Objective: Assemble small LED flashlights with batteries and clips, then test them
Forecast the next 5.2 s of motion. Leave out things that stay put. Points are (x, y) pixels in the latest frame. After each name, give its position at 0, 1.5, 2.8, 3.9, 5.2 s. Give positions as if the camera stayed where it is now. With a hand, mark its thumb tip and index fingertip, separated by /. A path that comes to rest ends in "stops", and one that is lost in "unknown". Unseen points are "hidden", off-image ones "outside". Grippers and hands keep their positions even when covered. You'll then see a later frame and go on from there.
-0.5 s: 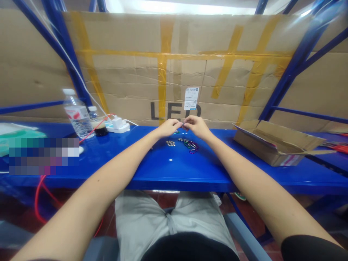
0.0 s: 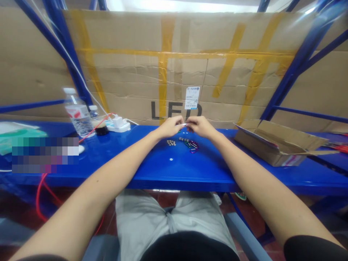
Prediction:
small metal keychain clip: hidden hidden (193, 146) (193, 144) (187, 126)
left hand: (184, 126)/(183, 127) (183, 125)/(185, 126) (184, 129)/(179, 130) (183, 125)/(183, 129) (187, 128)/(175, 127)
right hand: (187, 125)/(188, 129) (185, 128)/(188, 130) (195, 146)/(192, 145) (194, 147)/(196, 146) (186, 129)/(193, 126)

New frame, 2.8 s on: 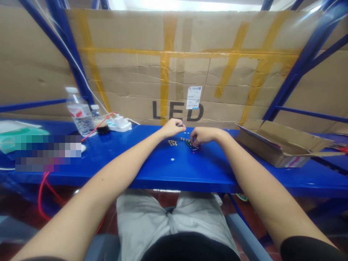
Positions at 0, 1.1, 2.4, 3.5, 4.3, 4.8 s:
small metal keychain clip: (194, 146) (194, 144) (189, 126) (189, 125) (191, 124) (190, 129)
left hand: (186, 129)/(180, 130) (184, 125)/(185, 129) (189, 128)/(177, 127) (185, 127)/(188, 126) (184, 124)/(185, 122) (186, 127)/(186, 124)
right hand: (196, 146)/(193, 145) (196, 147)/(197, 146) (188, 129)/(194, 126) (189, 127)/(193, 126) (190, 124)/(193, 122) (186, 125)/(185, 128)

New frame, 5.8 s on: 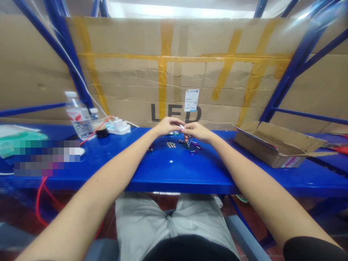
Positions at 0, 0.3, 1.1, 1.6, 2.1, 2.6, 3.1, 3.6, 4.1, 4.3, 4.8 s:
left hand: (182, 128)/(185, 124) (172, 108)/(186, 117) (168, 107)/(185, 117) stops
right hand: (179, 131)/(183, 136) (178, 137)/(180, 138) (177, 136)/(179, 138) (177, 136)/(179, 138) (177, 137)/(179, 139) (176, 138)/(180, 139) (177, 138)/(181, 139) (177, 137)/(180, 139) (177, 137)/(180, 139) (179, 134)/(180, 139) (179, 133)/(178, 138)

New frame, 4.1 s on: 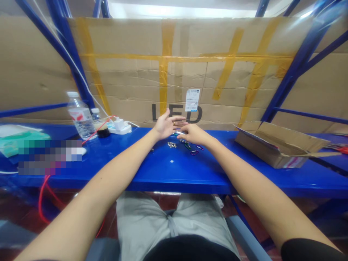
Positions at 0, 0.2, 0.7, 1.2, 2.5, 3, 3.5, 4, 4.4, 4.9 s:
purple mini flashlight: hidden hidden hidden hidden hidden hidden (154, 147) (158, 136) (165, 129) (168, 134)
left hand: (169, 107)/(186, 118) (169, 107)/(186, 119) (169, 106)/(186, 118) (169, 107)/(186, 118) (173, 132)/(172, 131) (168, 136)/(165, 134) (153, 151)/(157, 141) (160, 142)/(164, 136) (164, 131)/(169, 130) (169, 135)/(172, 135)
right hand: (178, 137)/(181, 139) (180, 134)/(181, 139) (180, 133)/(179, 138) (180, 132)/(179, 137) (182, 134)/(180, 131) (183, 135)/(181, 136) (191, 131)/(189, 133) (188, 133)/(186, 135) (184, 138)/(182, 140) (180, 139)/(178, 141)

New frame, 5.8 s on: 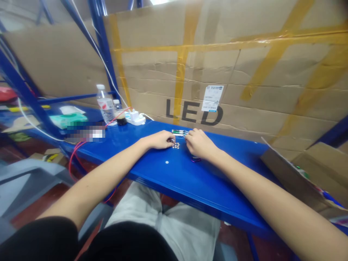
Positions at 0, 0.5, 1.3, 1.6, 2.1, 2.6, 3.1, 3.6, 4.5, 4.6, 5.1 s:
purple mini flashlight: (171, 140) (172, 139) (173, 127) (176, 127) (176, 129) (175, 130) (176, 130) (176, 129) (176, 130) (177, 130) (179, 133)
left hand: (172, 144)/(174, 145) (174, 142)/(173, 145) (177, 127)/(173, 133) (175, 126)/(177, 129) (176, 130)/(180, 129) (177, 129)/(177, 128) (178, 132)/(177, 127) (175, 131)/(176, 127) (178, 130)/(175, 125) (179, 132)/(176, 126) (177, 134)/(176, 132)
right hand: (187, 140)/(188, 142) (188, 139)/(188, 141) (179, 130)/(178, 132) (180, 131)/(178, 130) (179, 130)/(177, 128) (178, 130)/(176, 129) (179, 131)/(176, 131) (183, 130)/(179, 128) (175, 134)/(176, 130) (177, 132)/(176, 132) (184, 134)/(180, 133)

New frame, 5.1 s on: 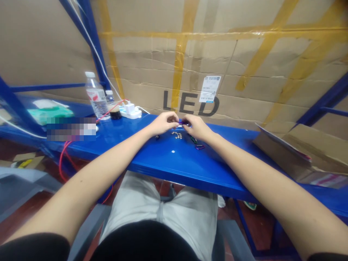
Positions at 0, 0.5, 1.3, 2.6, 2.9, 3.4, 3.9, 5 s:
left hand: (179, 125)/(177, 123) (180, 124)/(177, 124) (178, 125)/(177, 124) (178, 125)/(181, 126) (177, 127)/(182, 126) (178, 124)/(182, 125) (180, 125)/(182, 127) (171, 133)/(171, 133)

